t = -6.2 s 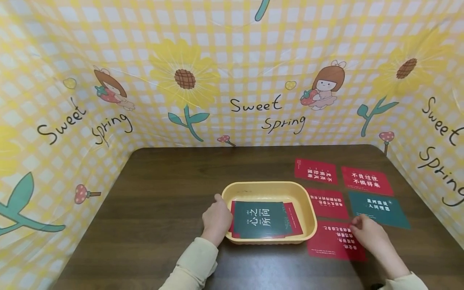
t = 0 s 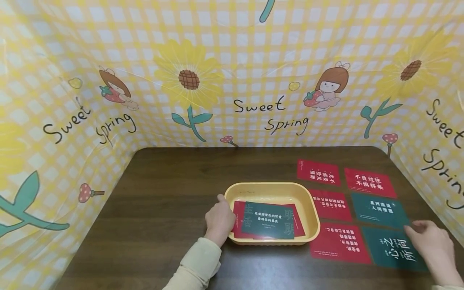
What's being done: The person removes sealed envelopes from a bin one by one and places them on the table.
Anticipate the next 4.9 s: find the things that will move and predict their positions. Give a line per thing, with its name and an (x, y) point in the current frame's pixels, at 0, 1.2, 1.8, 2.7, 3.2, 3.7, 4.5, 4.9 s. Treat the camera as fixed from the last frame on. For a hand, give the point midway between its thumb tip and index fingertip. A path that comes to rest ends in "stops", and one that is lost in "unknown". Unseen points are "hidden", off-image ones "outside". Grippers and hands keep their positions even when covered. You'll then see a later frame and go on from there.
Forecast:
left hand: (220, 206) (219, 206) (219, 205) (229, 201) (244, 212) (242, 215) stops
right hand: (397, 220) (299, 201) stops

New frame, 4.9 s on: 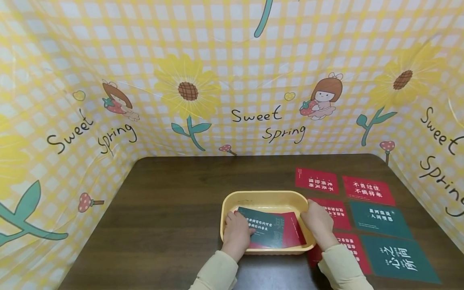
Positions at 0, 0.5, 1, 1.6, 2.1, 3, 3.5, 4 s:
green card with small text and corner patterns: (260, 227) (261, 227) (262, 227) (265, 223) (256, 214) (203, 187) stops
left hand: (238, 222) (239, 222) (240, 223) (240, 212) (229, 199) (178, 194) stops

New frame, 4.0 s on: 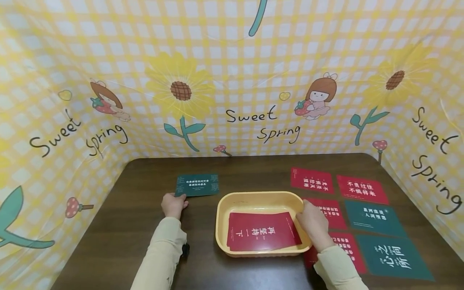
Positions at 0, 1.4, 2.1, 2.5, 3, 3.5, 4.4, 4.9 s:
green card with small text and corner patterns: (197, 185) (208, 182) stops
red card with one line of large characters: (262, 231) (263, 231) (261, 231) (262, 231) (261, 227) (261, 228) (187, 191) (199, 209)
left hand: (174, 194) (231, 208) (236, 226) (236, 224) (237, 213) (234, 215) (161, 194) (171, 209)

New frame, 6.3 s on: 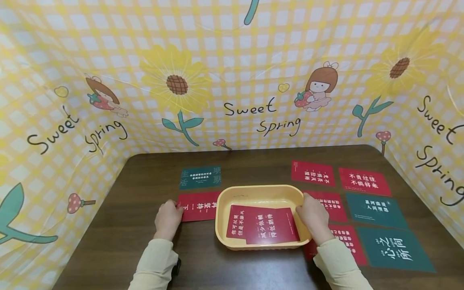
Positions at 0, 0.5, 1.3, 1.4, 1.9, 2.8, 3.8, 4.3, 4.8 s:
red card with two lines of large characters: (270, 226) (270, 226) (270, 226) (270, 225) (267, 225) (263, 225) (258, 226) stops
left hand: (173, 207) (175, 205) (237, 207) (240, 211) (237, 219) (238, 221) (236, 225) (235, 224) (235, 218)

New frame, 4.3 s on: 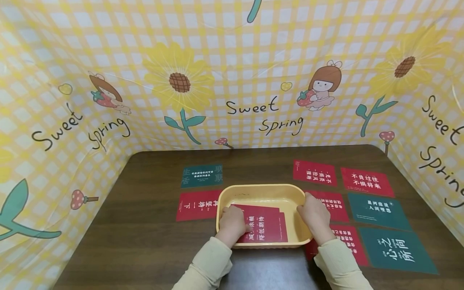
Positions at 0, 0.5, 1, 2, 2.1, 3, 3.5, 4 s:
red card with two lines of large characters: (256, 224) (256, 224) (259, 224) (262, 225) (264, 225) (233, 205) (179, 209) (188, 239)
left hand: (236, 222) (236, 217) (238, 217) (242, 215) (242, 213) (205, 196) (153, 203) (166, 225)

